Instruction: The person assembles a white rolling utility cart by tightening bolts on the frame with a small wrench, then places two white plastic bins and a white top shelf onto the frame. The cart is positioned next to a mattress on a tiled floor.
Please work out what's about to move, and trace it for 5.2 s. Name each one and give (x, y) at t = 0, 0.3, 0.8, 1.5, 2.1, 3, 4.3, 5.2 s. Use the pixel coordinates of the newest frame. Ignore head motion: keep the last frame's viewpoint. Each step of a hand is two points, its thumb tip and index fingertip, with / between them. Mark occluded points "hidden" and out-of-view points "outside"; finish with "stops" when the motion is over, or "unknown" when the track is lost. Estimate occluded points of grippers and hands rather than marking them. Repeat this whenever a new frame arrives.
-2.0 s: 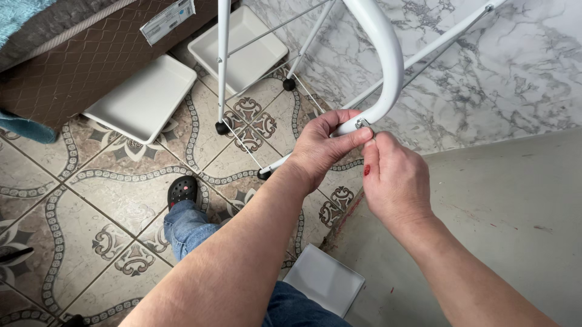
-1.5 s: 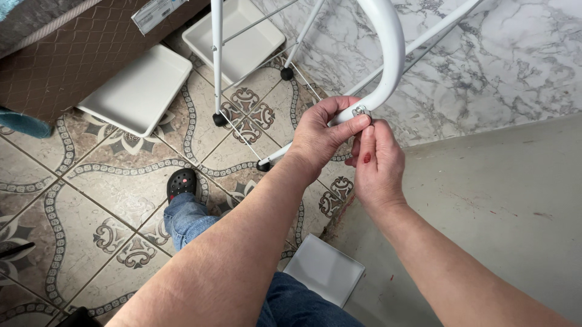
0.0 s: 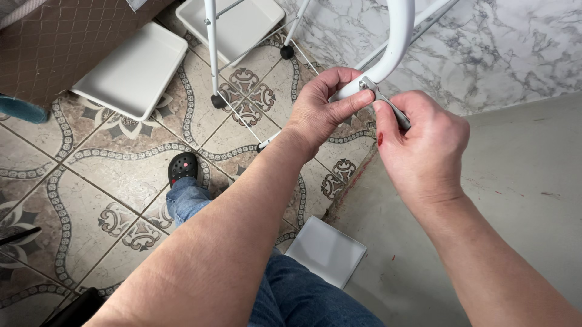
small flat metal wrench: (389, 106) (377, 92) (372, 110) (372, 82) (378, 60) (374, 76) (375, 88) (361, 90)
white rolling cart frame: (318, 56) (317, 57) (316, 53) (312, 54) (310, 55) (308, 48) (314, 51) (318, 49)
right hand: (380, 103)/(392, 108) (376, 103)/(385, 108) (363, 113)/(363, 112) (378, 93)/(388, 103) (372, 64)/(390, 50) (367, 68)/(362, 73) (375, 98)/(384, 105) (359, 113)/(361, 105)

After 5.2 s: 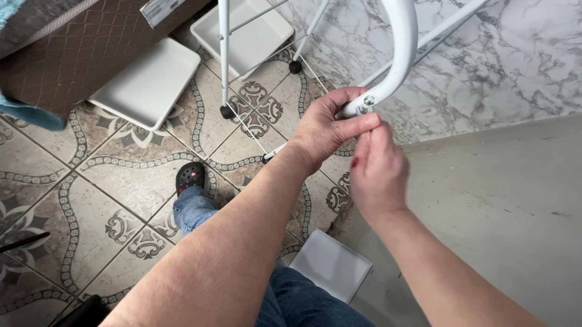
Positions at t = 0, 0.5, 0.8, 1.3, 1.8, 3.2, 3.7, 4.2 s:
small flat metal wrench: (366, 110) (374, 113) (371, 108) (379, 113) (380, 113) (387, 123) (390, 121) (392, 122)
white rolling cart frame: (325, 69) (323, 72) (324, 72) (324, 75) (329, 74) (330, 83) stops
left hand: (377, 121)/(369, 96) (373, 121)/(370, 95) (378, 118)/(371, 100) (379, 120)/(374, 104) (386, 127)/(379, 106) (378, 115)/(385, 107) (379, 116)/(386, 106) (382, 117)/(390, 104)
right hand: (363, 132)/(365, 124) (371, 127)/(378, 137) (372, 116)/(371, 118) (375, 121)/(371, 130) (368, 125)/(358, 126) (384, 126)/(369, 123) (391, 124)/(382, 138) (384, 126)/(380, 125)

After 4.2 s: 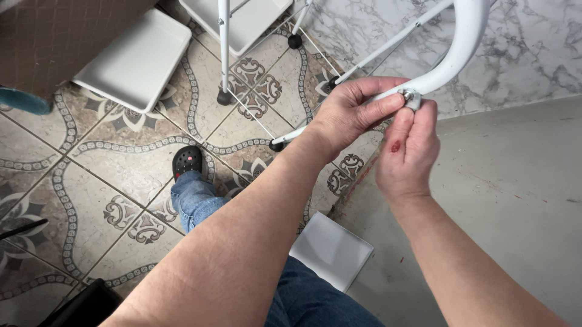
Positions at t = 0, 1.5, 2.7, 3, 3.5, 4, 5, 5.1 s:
small flat metal wrench: (412, 103) (424, 128) (430, 93) (422, 101) (407, 107) (423, 109) (420, 109) (417, 108)
left hand: (401, 98)/(409, 83) (414, 100)/(402, 91) (418, 108)/(408, 84) (416, 122)/(412, 84) (420, 121)/(412, 85) (420, 119)/(414, 92) (420, 126)/(414, 95) (419, 125)/(412, 93)
right hand: (403, 107)/(399, 106) (416, 139)/(413, 149) (434, 102)/(441, 104) (424, 110)/(427, 118) (393, 114)/(385, 122) (422, 123)/(434, 132) (426, 123)/(428, 138) (420, 121)/(420, 136)

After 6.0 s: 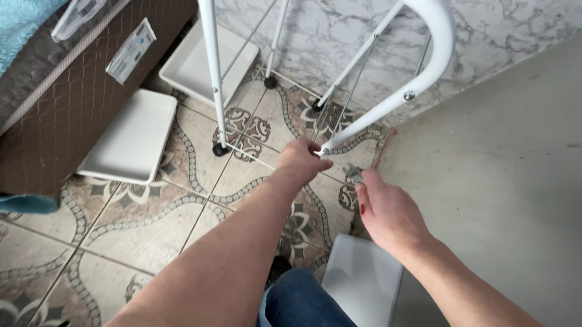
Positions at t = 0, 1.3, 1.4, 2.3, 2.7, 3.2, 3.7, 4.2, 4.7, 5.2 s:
small flat metal wrench: (356, 174) (365, 158) (366, 158) (363, 135) (368, 144) (366, 145) (365, 139) (355, 136) (359, 141) (352, 142)
white rolling cart frame: (323, 91) (305, 141) (306, 140) (303, 134) (300, 129) (302, 134) (300, 133) (298, 130) stops
left hand: (330, 162)/(317, 147) (348, 152)/(351, 132) (350, 151)/(351, 132) (353, 155)/(350, 132) (352, 145)/(349, 130) (350, 148)/(348, 134) (351, 151)/(350, 130) (349, 146)/(349, 127) (350, 151)/(349, 126) (348, 145)/(348, 127)
right hand: (360, 183)/(368, 183) (362, 160)/(361, 157) (363, 159)/(363, 156) (362, 141)/(362, 144) (370, 155)/(364, 158) (367, 151)/(362, 153) (365, 142)/(368, 139) (356, 141)/(357, 145) (360, 146)/(363, 154) (352, 145)/(358, 154)

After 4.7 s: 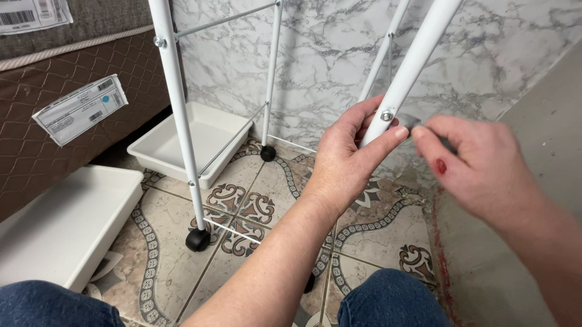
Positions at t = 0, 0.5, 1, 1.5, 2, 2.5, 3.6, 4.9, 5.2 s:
small flat metal wrench: (414, 125) (403, 112) (411, 106) (394, 115) (408, 121) (396, 113) (410, 122) (207, 44) (213, 42)
white rolling cart frame: (293, 124) (293, 121) (293, 122) (292, 125) (290, 123) (287, 123) (304, 119) (237, 62) (232, 66)
left hand: (404, 130)/(386, 98) (396, 123)/(385, 99) (397, 126)/(389, 101) (386, 125)/(383, 96) (398, 137)/(387, 101) (394, 127)/(387, 102) (405, 119)/(406, 104) (182, 58)/(154, 41) (181, 59)/(149, 37)
right hand: (419, 132)/(429, 155) (406, 116)/(422, 141) (412, 116)/(423, 118) (398, 126)/(392, 151) (420, 125)/(438, 150) (401, 117)/(428, 146) (407, 127)/(382, 138) (206, 50)/(227, 59) (212, 50)/(232, 55)

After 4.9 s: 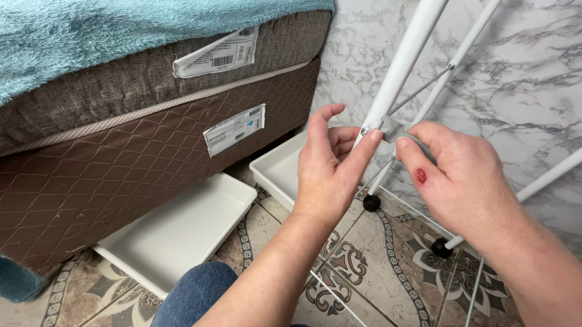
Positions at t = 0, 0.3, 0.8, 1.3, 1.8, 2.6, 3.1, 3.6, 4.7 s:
small flat metal wrench: (397, 133) (406, 134) (380, 127) (363, 141) (368, 133) (374, 122) (379, 153) (380, 127) (371, 127)
white rolling cart frame: (427, 163) (422, 168) (409, 172) (411, 172) (415, 168) (411, 171) (408, 174) (410, 173) (414, 170)
left hand: (366, 139)/(340, 111) (366, 141)/(340, 109) (363, 140)/(356, 117) (359, 131)/(357, 118) (364, 133)/(360, 120) (365, 136)/(364, 122) (370, 144)/(367, 120) (371, 140)/(368, 123) (365, 138)/(364, 126)
right hand: (397, 141)/(409, 150) (404, 142)/(419, 150) (382, 134)/(399, 129) (347, 136)/(359, 164) (409, 138)/(407, 137) (400, 135)/(414, 140) (374, 159)/(375, 171) (399, 137)/(413, 143) (382, 138)/(397, 154)

